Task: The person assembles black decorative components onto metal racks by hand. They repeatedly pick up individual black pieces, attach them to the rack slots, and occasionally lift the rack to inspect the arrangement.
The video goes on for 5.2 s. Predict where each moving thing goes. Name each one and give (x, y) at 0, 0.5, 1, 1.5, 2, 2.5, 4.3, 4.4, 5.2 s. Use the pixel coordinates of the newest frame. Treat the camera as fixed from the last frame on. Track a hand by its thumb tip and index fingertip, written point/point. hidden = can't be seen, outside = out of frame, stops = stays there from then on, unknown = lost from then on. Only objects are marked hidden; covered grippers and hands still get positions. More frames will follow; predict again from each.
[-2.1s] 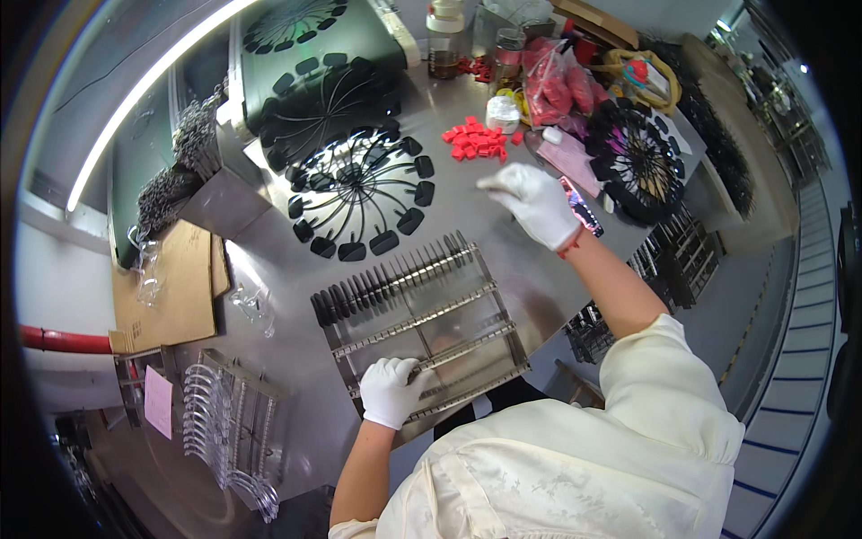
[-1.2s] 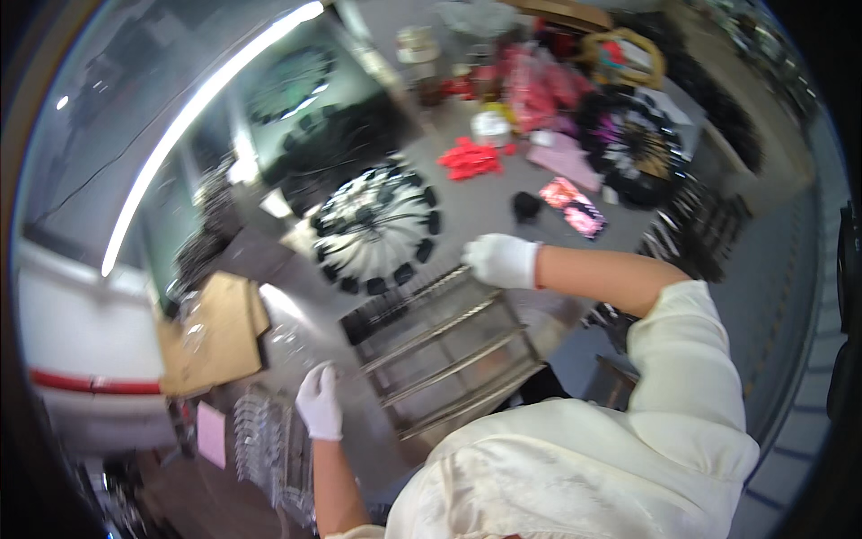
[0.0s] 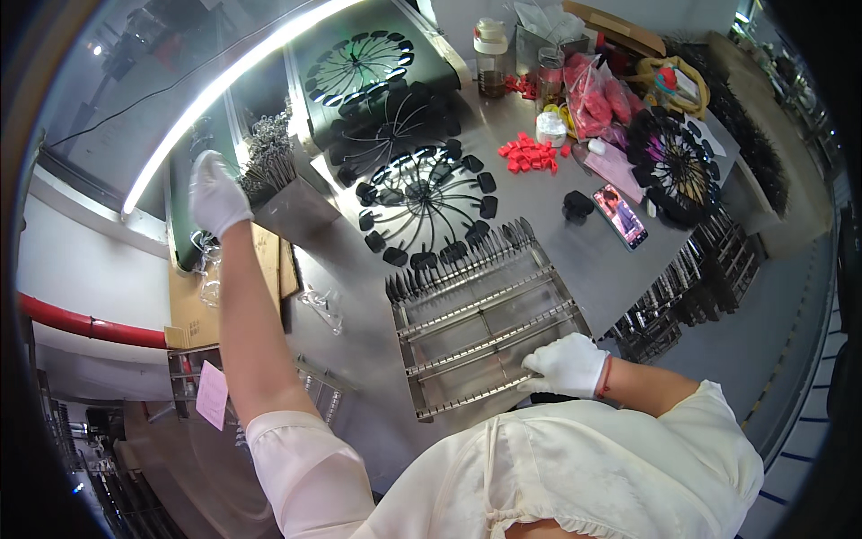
slotted metal rack: (485, 327) (491, 333) (508, 345) (519, 351) (517, 352) (519, 347) (551, 370) (549, 379) (546, 394)
thin metal rod: hidden hidden (351, 334) (366, 320) (388, 333) (403, 322) (452, 366) (451, 368) (447, 376)
left hand: (208, 160)/(213, 162) (222, 393)/(226, 390) (315, 334)/(327, 331) (323, 311)/(333, 311) (364, 332)/(376, 331) (387, 320)/(404, 320) (400, 389)/(416, 383) (403, 388)/(419, 383) (402, 385)/(417, 393)
right hand: (522, 389)/(539, 372) (527, 392)/(542, 375) (548, 409)/(557, 392) (569, 412)/(588, 394) (569, 409)/(589, 391) (562, 408)/(587, 391) (619, 406)/(626, 393) (613, 419)/(622, 404) (601, 437)/(613, 422)

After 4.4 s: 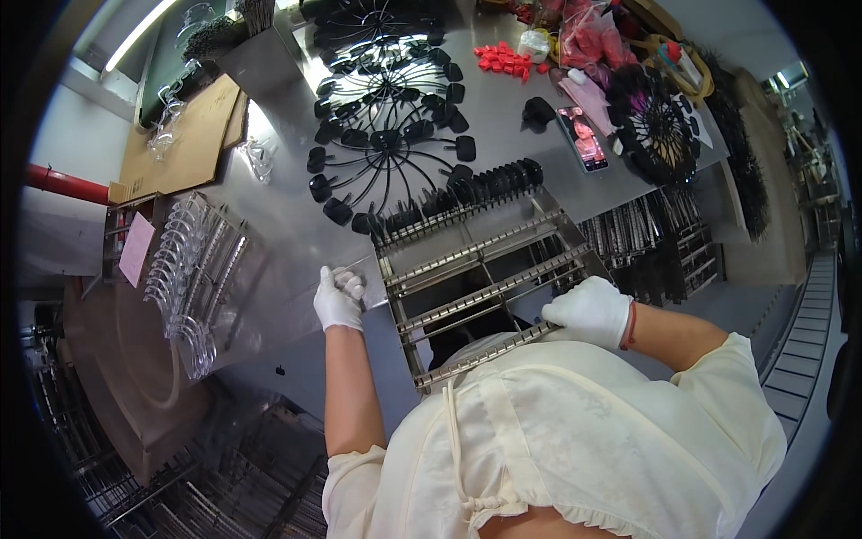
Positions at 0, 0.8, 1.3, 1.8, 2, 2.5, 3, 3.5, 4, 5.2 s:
slotted metal rack: (480, 272) (474, 281) (449, 281) (450, 281) (453, 283) (456, 283) (452, 286) (445, 286) (432, 277) (426, 294)
thin metal rod: (376, 256) (369, 257) (350, 260) (398, 238) (363, 257) (348, 266) (339, 271) (330, 276) (391, 243) hidden
left hand: (320, 266)/(339, 266) (318, 257)/(332, 270) (289, 274)/(299, 279) (332, 258)/(337, 262) (303, 269)/(312, 269) (285, 283)/(290, 283) (454, 217)/(430, 165) (256, 280)/(255, 279) (322, 270)/(327, 270) (325, 298)/(321, 291)
right hand: (548, 337)/(560, 323) (531, 354)/(548, 340) (509, 353)/(527, 340) (510, 355)/(529, 340) (514, 354)/(528, 341) (515, 354)/(525, 344) (515, 353)/(522, 344) (512, 354)/(520, 346) (493, 351)/(505, 340) (380, 80)/(383, 79)

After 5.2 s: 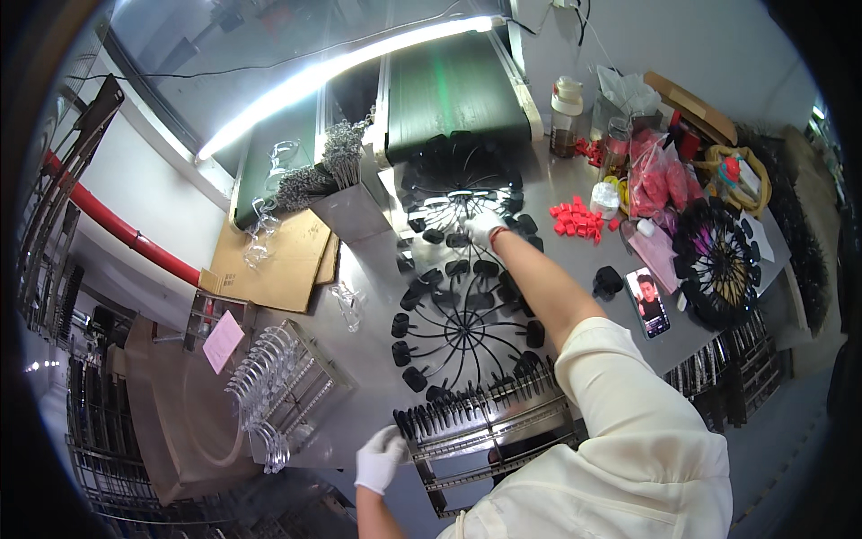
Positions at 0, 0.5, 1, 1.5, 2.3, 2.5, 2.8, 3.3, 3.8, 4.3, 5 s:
black spoked wheel of plastic pieces: (465, 329) (465, 329) (465, 329) (465, 329) (465, 329) (464, 332) (467, 289) (523, 223) (451, 244) (431, 257) (371, 308)
black spoked wheel of plastic pieces: (469, 237) (407, 347) (333, 418) (336, 373) (341, 379) (343, 357) (346, 331) (380, 287) (451, 244) (441, 260) (377, 307)
black spoked wheel of plastic pieces: (461, 185) (461, 185) (460, 214) (474, 217) (336, 356) (335, 345) (354, 325) (378, 282) (451, 243) (437, 258) (385, 305)
small black plastic piece: hidden hidden hidden hidden hidden hidden hidden hidden (481, 272) (486, 265) (617, 252)
left hand: (397, 440)/(394, 432) (422, 361)/(412, 329) (325, 429)/(304, 380) (339, 370)/(324, 340) (374, 377)/(362, 332) (354, 367)/(347, 321) (335, 340)/(326, 296) (373, 288)/(369, 258) (462, 267)/(486, 257) (418, 234)/(439, 213) (360, 342)/(374, 274)
right hand: (458, 232)/(462, 230) (410, 301)/(409, 312) (457, 202)/(459, 199) (496, 200)/(485, 206) (410, 323)/(406, 319) (461, 326)/(465, 299) (460, 283)/(463, 281) (532, 207)/(521, 215) (494, 246)/(479, 248) (489, 258)/(483, 238) (502, 241)/(493, 210)

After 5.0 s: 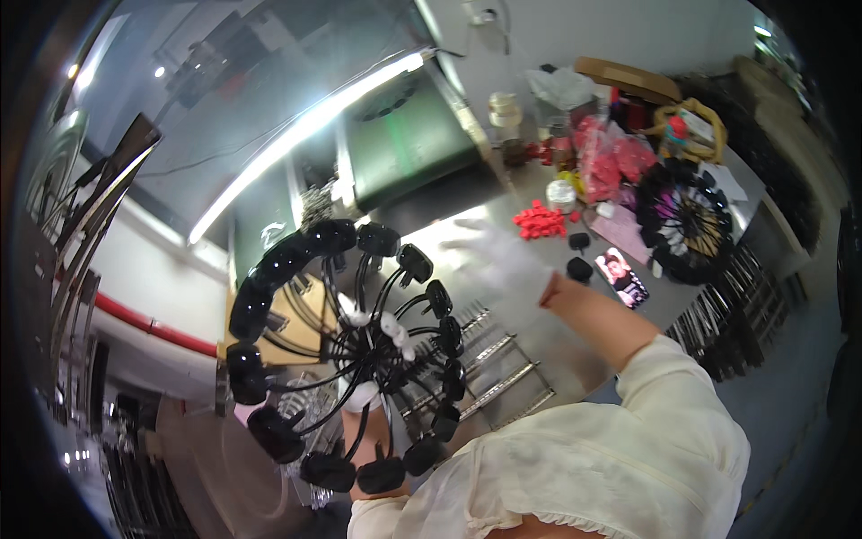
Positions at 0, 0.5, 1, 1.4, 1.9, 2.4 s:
slotted metal rack: (478, 371) (480, 390) (495, 395) (469, 388) stops
black spoked wheel of plastic pieces: (361, 350) (373, 395) (426, 440) (392, 421) (355, 378) (343, 355)
black spoked wheel of plastic pieces: (361, 350) (371, 393) (424, 437) (391, 411) (358, 369) (346, 348)
black spoked wheel of plastic pieces: (361, 350) (371, 393) (424, 437) (391, 411) (358, 369) (346, 348)
left hand: (359, 379)/(358, 323) (402, 412)/(406, 372) (415, 433)/(438, 370) (394, 450)/(442, 389) (379, 337)/(406, 348) (379, 387)/(392, 328)
right hand: (464, 265)/(449, 240) (524, 372)/(520, 375) (518, 356)/(504, 352) (471, 307)/(441, 296) (488, 293)/(457, 286) (516, 297)/(504, 298)

